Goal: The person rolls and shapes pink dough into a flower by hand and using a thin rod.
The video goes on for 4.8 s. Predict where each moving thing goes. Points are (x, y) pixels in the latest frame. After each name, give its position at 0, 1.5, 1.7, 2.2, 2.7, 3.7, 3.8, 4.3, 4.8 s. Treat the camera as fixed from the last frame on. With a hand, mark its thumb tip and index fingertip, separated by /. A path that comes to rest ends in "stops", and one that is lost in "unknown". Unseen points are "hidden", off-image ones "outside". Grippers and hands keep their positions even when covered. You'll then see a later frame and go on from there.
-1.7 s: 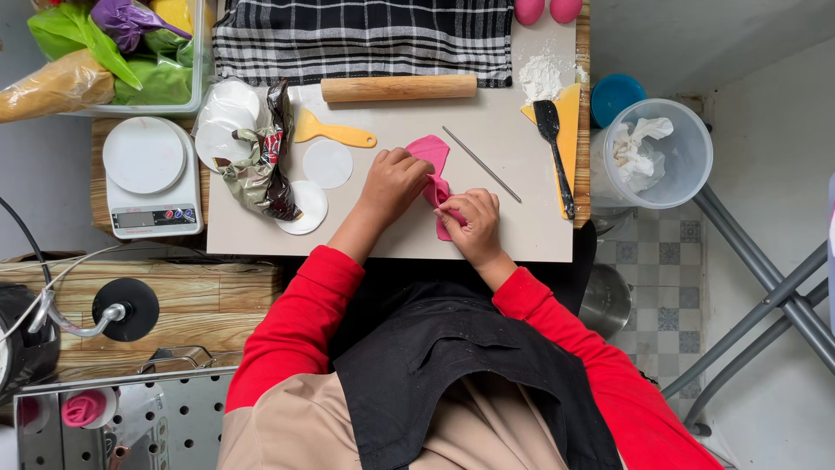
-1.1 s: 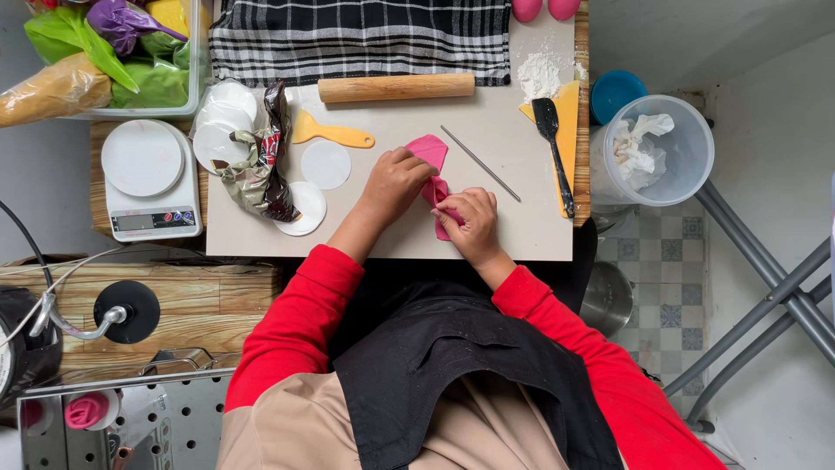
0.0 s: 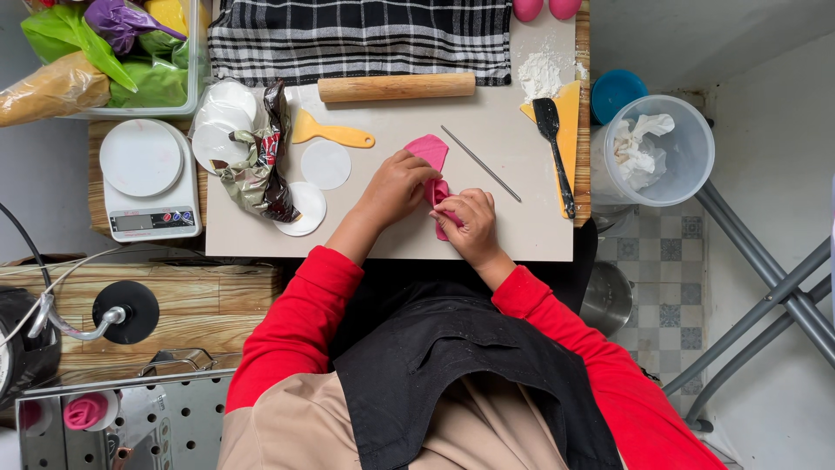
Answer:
left hand: (422, 183)/(436, 178) (415, 207)/(428, 169) (420, 223)/(428, 180) (430, 212)/(430, 170) (435, 210)/(440, 186) (439, 207)/(443, 205) (440, 208)/(444, 206) (452, 220)/(460, 198) (449, 217)/(450, 196)
right hand: (432, 211)/(437, 211) (430, 215)/(432, 212) (432, 225)/(436, 220) (432, 215)/(439, 210) (443, 213)/(448, 209) (453, 204)/(454, 204) stops

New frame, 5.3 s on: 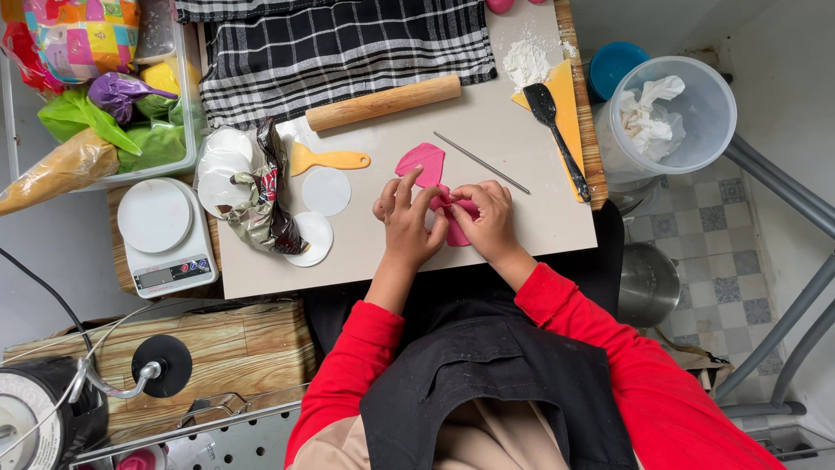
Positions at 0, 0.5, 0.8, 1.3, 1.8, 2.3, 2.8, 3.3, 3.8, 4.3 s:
left hand: (440, 214)/(441, 195) (429, 213)/(434, 200) (430, 207)/(429, 203) (438, 205)/(425, 213) (429, 208)/(425, 212) (429, 211)/(425, 215) (429, 209)/(426, 212) (436, 217)/(423, 220) stops
right hand: (451, 204)/(453, 197) (449, 207)/(451, 197) (449, 209)/(450, 199) (448, 216)/(443, 207) (449, 210)/(444, 202) (451, 205)/(450, 192) (447, 200)/(452, 186) (447, 203)/(450, 189) (452, 204)/(450, 191) (490, 169)/(505, 152)

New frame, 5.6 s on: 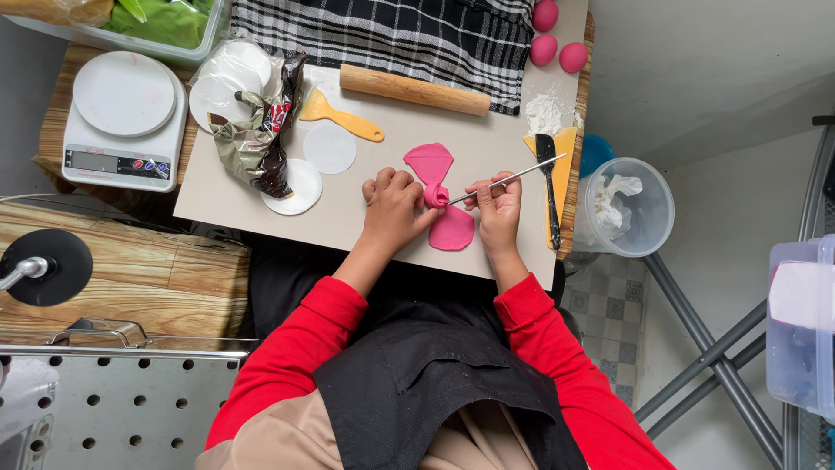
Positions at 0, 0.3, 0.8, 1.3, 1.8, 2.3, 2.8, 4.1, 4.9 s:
thin metal rod: (506, 179) (499, 176) (509, 187) (503, 198) (501, 198) (517, 204) (453, 211) (445, 210) (440, 226)
left hand: (434, 211)/(417, 210) (434, 212)/(416, 209) (435, 212)/(417, 209) (431, 213)/(414, 210) (430, 208)/(413, 210) (434, 209)/(415, 205) (421, 217)/(415, 209) (413, 209)/(411, 208) (412, 211)/(410, 210)
right hand: (484, 185)/(495, 181) (476, 180)/(489, 177) (486, 187)/(497, 187) (472, 196)/(485, 198) (471, 194)/(482, 198) (504, 222)/(494, 211) (461, 211)/(464, 206) (466, 207)/(475, 211) (461, 241)/(463, 242)

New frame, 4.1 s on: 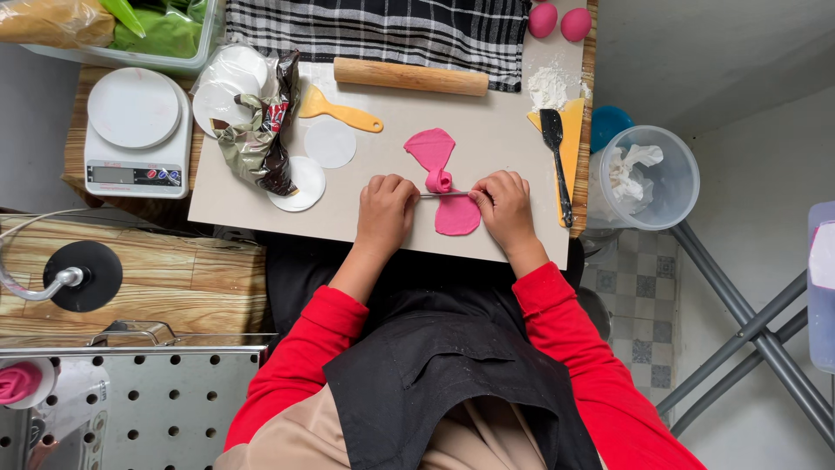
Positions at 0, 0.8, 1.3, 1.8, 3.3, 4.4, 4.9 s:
thin metal rod: (446, 195) (443, 211) (442, 218) (435, 224) (450, 215) (458, 232) (458, 236)
left hand: (415, 196)/(412, 196) (414, 199)/(411, 198) (415, 198)/(411, 197) (412, 199)/(408, 198) (419, 224)/(416, 224) (417, 240)/(416, 244) (417, 245)/(418, 246)
right hand: (468, 190)/(478, 194) (466, 225)/(468, 226) (462, 235)/(461, 235) (449, 246)/(451, 242) (475, 197)/(486, 199) (484, 225)/(489, 227) (483, 232)/(488, 229)

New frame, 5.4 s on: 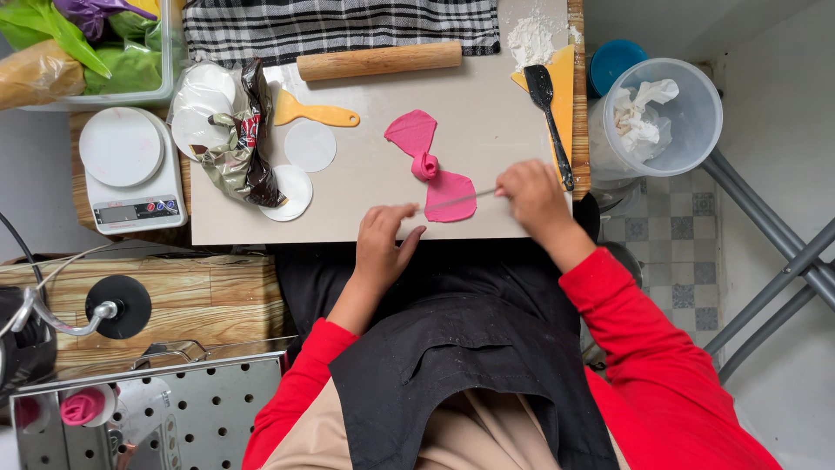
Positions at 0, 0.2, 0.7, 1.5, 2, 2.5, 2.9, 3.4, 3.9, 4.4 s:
thin metal rod: (480, 195) (495, 145) (476, 129) stops
left hand: (420, 224)/(416, 209) (427, 229)/(425, 210) (448, 214)/(443, 221) (437, 195)/(436, 194) (436, 195)/(435, 188) (426, 193)/(430, 188) (419, 192)/(420, 186) (412, 184)/(416, 181) (408, 179)/(414, 175) (407, 177)/(415, 162)
right hand: (494, 189)/(501, 184) (517, 143)/(528, 141) (492, 150)/(503, 145) (460, 190)/(458, 186) (457, 170)/(455, 169) (446, 172)/(444, 169) (443, 181)/(442, 178) (452, 160)/(448, 156) (453, 152)/(447, 140) (440, 142)/(428, 130)

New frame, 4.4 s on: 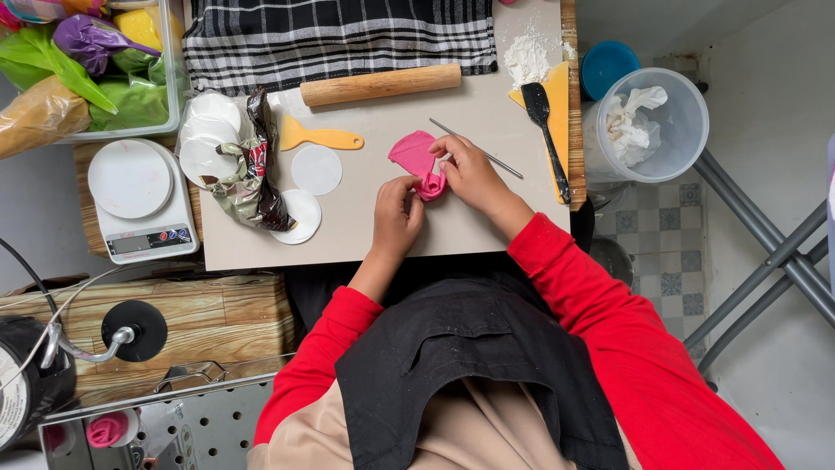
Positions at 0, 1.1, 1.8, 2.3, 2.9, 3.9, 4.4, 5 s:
thin metal rod: (478, 149) (478, 149) (478, 149) (478, 149) (478, 152) (431, 118) (413, 134) (479, 129)
left hand: (414, 197)/(422, 183) (414, 184)/(430, 168) (412, 183)/(433, 168) (412, 182)/(434, 163) (398, 174)/(402, 172) (405, 211)/(407, 198) (410, 214)/(404, 189) (405, 206)/(409, 204)
right hand: (444, 161)/(432, 150) (431, 151)/(418, 148) (449, 148)/(443, 135) (475, 164)/(475, 159) (494, 159)/(501, 162) (414, 152)/(417, 136) (407, 170)/(405, 158) (469, 159)/(469, 153)

